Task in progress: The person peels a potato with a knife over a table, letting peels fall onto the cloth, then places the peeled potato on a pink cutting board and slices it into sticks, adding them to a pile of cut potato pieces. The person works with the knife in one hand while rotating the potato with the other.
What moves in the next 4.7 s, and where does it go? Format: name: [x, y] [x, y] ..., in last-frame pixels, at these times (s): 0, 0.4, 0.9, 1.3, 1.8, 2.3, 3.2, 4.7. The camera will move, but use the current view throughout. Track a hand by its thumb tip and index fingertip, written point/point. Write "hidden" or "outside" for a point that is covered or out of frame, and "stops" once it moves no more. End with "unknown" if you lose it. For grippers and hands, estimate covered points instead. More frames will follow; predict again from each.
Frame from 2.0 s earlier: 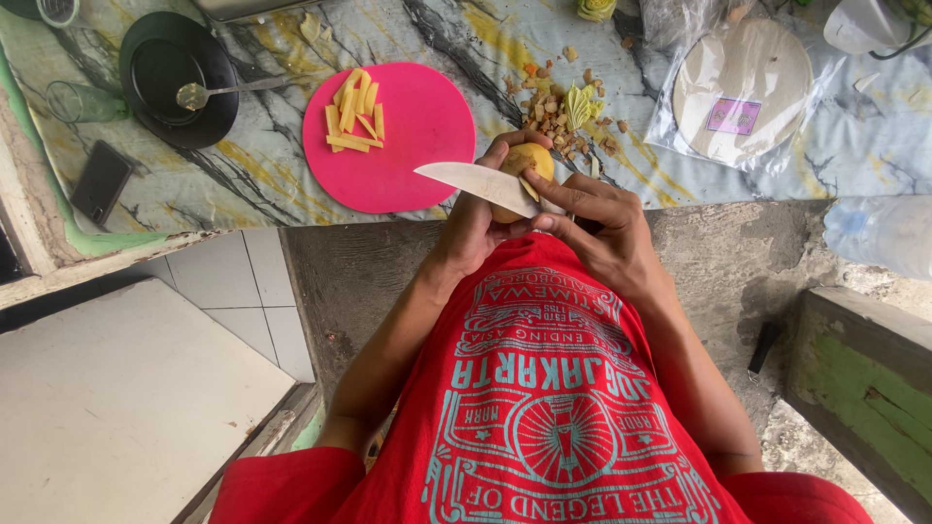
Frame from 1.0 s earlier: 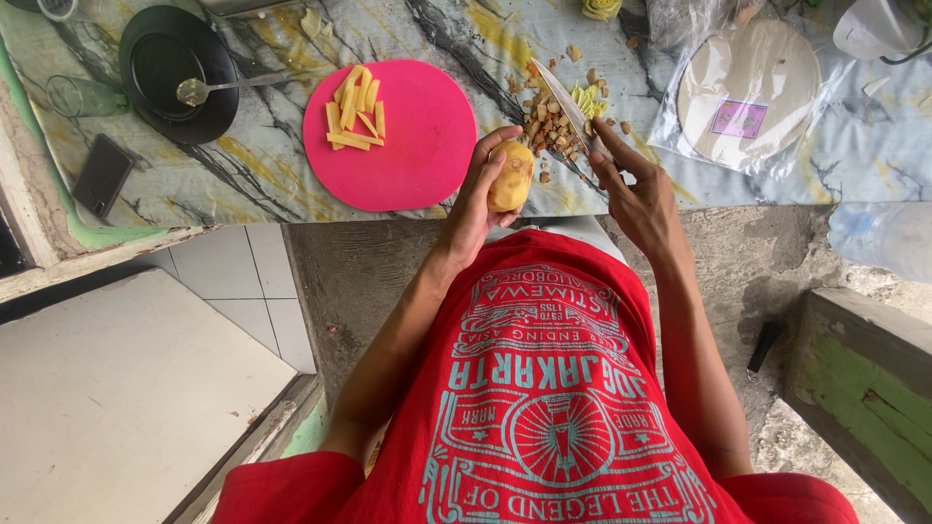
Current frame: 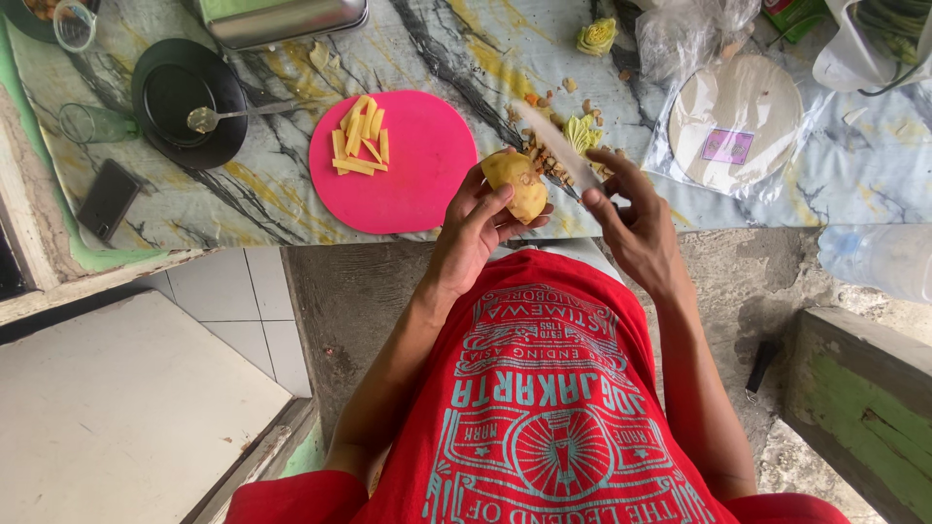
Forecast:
peeled yellow potato: [514, 185] [517, 180] [514, 180] [504, 176] [516, 168] [484, 186] [507, 190] [496, 202]
kitchen knife with dark handle: [565, 156] [517, 210] [512, 215] [503, 210] [494, 173] [564, 138] [506, 239] [560, 127]
left hand: [506, 189]/[514, 152] [504, 200]/[511, 153] [494, 190]/[512, 156] [490, 194]/[500, 154] [493, 194]/[490, 155] [446, 175]/[480, 152] [472, 180]/[509, 151] [457, 185]/[490, 154]
right hand: [587, 194]/[593, 158] [545, 241]/[554, 161] [541, 247]/[550, 166] [535, 243]/[543, 170] [524, 220]/[539, 162] [581, 178]/[598, 152] [537, 264]/[543, 167] [580, 177]/[584, 144]

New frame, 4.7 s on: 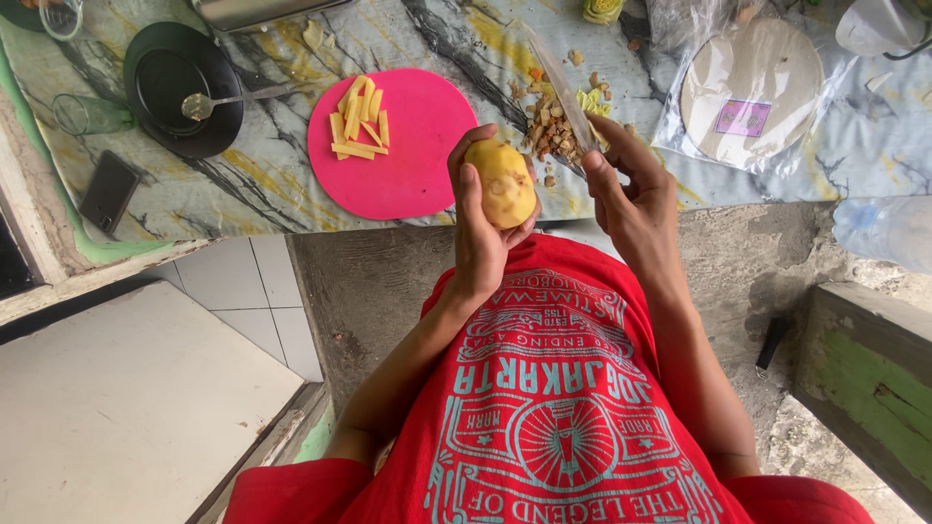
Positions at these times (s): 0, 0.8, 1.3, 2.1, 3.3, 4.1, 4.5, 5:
peeled yellow potato: [501, 183] [523, 183] [520, 199] [528, 183] [516, 191] [523, 235] [529, 239] [499, 243]
kitchen knife with dark handle: [566, 102] [531, 227] [517, 246] [499, 225] [589, 127] [509, 280] [498, 268] [595, 144]
left hand: [460, 167]/[494, 133] [492, 158]/[541, 165] [496, 162]/[546, 163] [489, 165]/[545, 157] [493, 191]/[498, 137] [486, 219]/[529, 230] [516, 246]/[531, 225] [459, 229]/[499, 219]
right hand: [588, 155]/[592, 120] [563, 252]/[572, 160] [553, 271]/[547, 175] [530, 253]/[550, 185] [608, 176]/[635, 146] [544, 309]/[547, 204] [534, 301]/[540, 219] [610, 203]/[650, 139]

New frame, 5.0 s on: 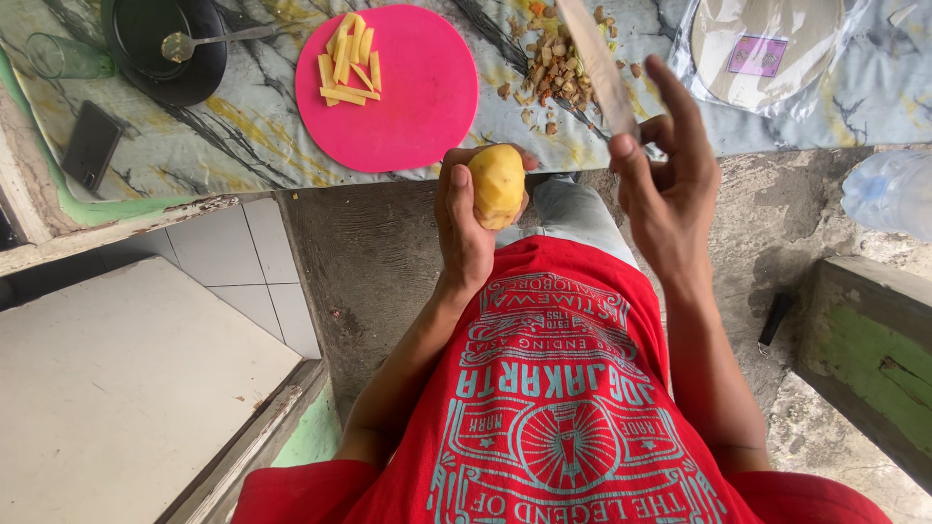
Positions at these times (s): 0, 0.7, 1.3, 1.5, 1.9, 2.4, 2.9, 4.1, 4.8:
peeled yellow potato: [497, 185] [516, 162] [534, 150] [540, 140] [528, 127] [524, 98] [522, 88] [531, 132] [524, 114]
kitchen knife with dark handle: [600, 70] [617, 44] [627, 41] [629, 32] [636, 31] [616, 23] [626, 25] [519, 181] [555, 56]
left hand: [453, 167]/[496, 161] [483, 152]/[522, 114] [491, 134]/[511, 108] [520, 142]/[512, 96] [518, 119]/[508, 86] [516, 90]/[506, 42] [514, 79]/[500, 38] [530, 104]/[559, 98] [508, 90]/[524, 66]
right hand: [615, 133]/[659, 64] [625, 99]/[649, 54] [639, 103]/[674, 42] [643, 100]/[663, 71] [650, 99]/[695, 42] [632, 80]/[657, 37] [625, 73]/[653, 17] [559, 198]/[553, 124] [573, 110]/[576, 69]

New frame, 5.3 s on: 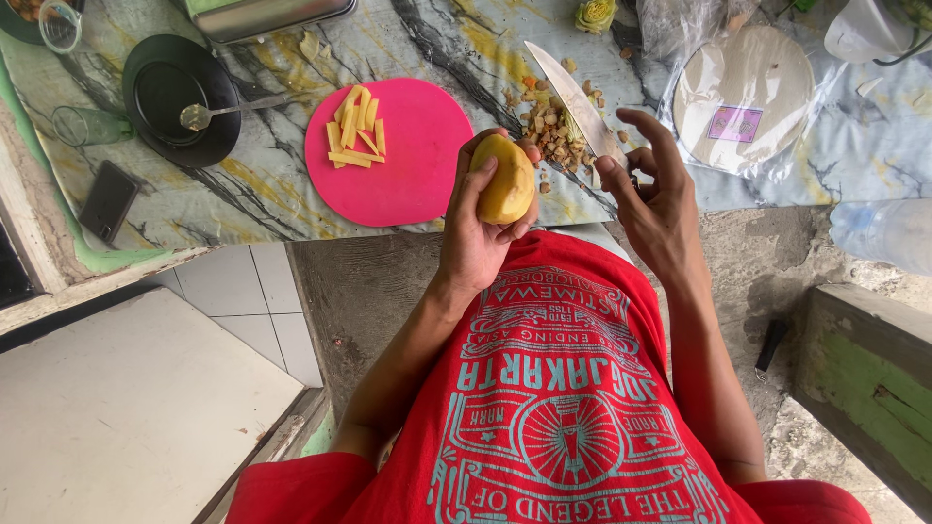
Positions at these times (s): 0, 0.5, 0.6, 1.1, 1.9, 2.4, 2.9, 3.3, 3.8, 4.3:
peeled yellow potato: [504, 179] [500, 154] [504, 163] [508, 166] [513, 177] [518, 178] [514, 175] [505, 162] stops
kitchen knife with dark handle: [582, 114] [528, 195] [513, 210] [514, 211] [525, 229] [535, 235] [531, 230] [507, 197] [503, 193] [494, 182]
left hand: [483, 157]/[504, 135] [490, 160]/[486, 115] [489, 163]/[488, 112] [507, 177]/[492, 128] [506, 186]/[509, 134] [513, 187]/[517, 138] [509, 184]/[512, 129] [502, 188]/[487, 131] [479, 166]/[493, 120] [470, 170]/[478, 123]
right hand: [596, 158]/[622, 109] [563, 231]/[575, 145] [549, 243]/[563, 148] [548, 244]/[551, 154] [572, 259]/[559, 176] [579, 264]/[567, 171] [575, 260]/[564, 168] [545, 239]/[551, 161] [545, 237]/[552, 161] [525, 230]/[546, 158]

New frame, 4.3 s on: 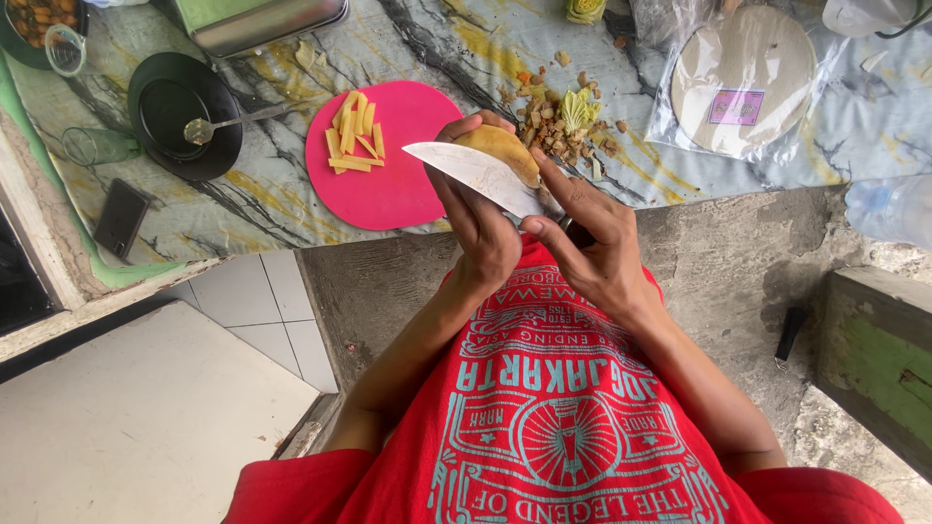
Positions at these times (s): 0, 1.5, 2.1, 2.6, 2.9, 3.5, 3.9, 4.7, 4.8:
peeled yellow potato: [499, 153] [495, 198] [494, 216] [498, 221] [498, 210] [505, 194] [511, 193] [530, 217] [523, 200]
kitchen knife with dark handle: [491, 179] [578, 106] [561, 110] [596, 87] [607, 131] [515, 255] [503, 253] [528, 161] [567, 131]
left hand: [465, 168]/[471, 120] [467, 159]/[517, 162] [465, 175]/[512, 164] [468, 182]/[504, 170] [469, 174]/[498, 164] [467, 159]/[509, 152] [507, 202]/[527, 158] [496, 171]/[538, 158] [486, 167]/[535, 157]
right hand: [525, 226]/[542, 152] [603, 160]/[583, 120] [570, 145]/[594, 85] [613, 145]/[620, 110] [635, 187]/[638, 147] [561, 282]/[562, 174] [545, 278]/[544, 164] [561, 202]/[577, 158] [592, 183]/[603, 140]

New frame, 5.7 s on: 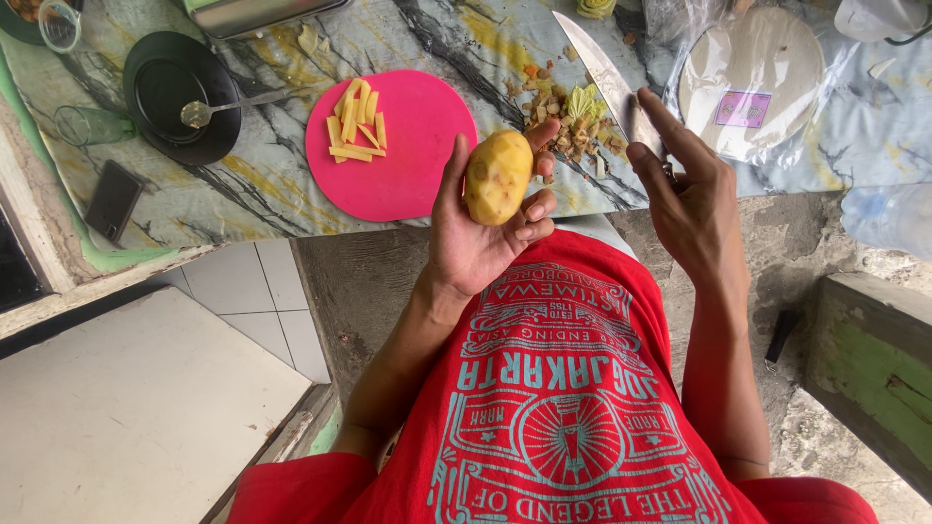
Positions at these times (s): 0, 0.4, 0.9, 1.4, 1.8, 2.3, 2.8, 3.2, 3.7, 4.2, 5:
peeled yellow potato: [498, 178] [515, 173] [522, 177] [515, 171] [510, 174] [447, 149] [439, 160] [439, 160] [439, 160] [450, 151] [444, 145]
kitchen knife with dark handle: [613, 90] [611, 94] [614, 88] [607, 95] [611, 117] [551, 150] [566, 129] [646, 130] [599, 157] [494, 162] [476, 165]
left hand: [455, 137]/[552, 128] [530, 188]/[509, 119] [538, 192]/[524, 133] [474, 156]/[503, 126] [524, 189]/[506, 150] [465, 151]/[442, 127] [520, 136]/[520, 107] [608, 117]/[602, 90] [514, 126]/[514, 91] [460, 156]/[453, 113] [450, 137]/[432, 112]
right hand: [631, 151]/[645, 99] [628, 150]/[647, 104] [632, 151]/[654, 97] [616, 156]/[635, 116] [614, 157]/[595, 143] [549, 194]/[545, 195] [573, 176]/[572, 183] [635, 172]/[633, 177] [597, 200]/[579, 216] [496, 200]/[498, 178] [484, 200]/[486, 185]

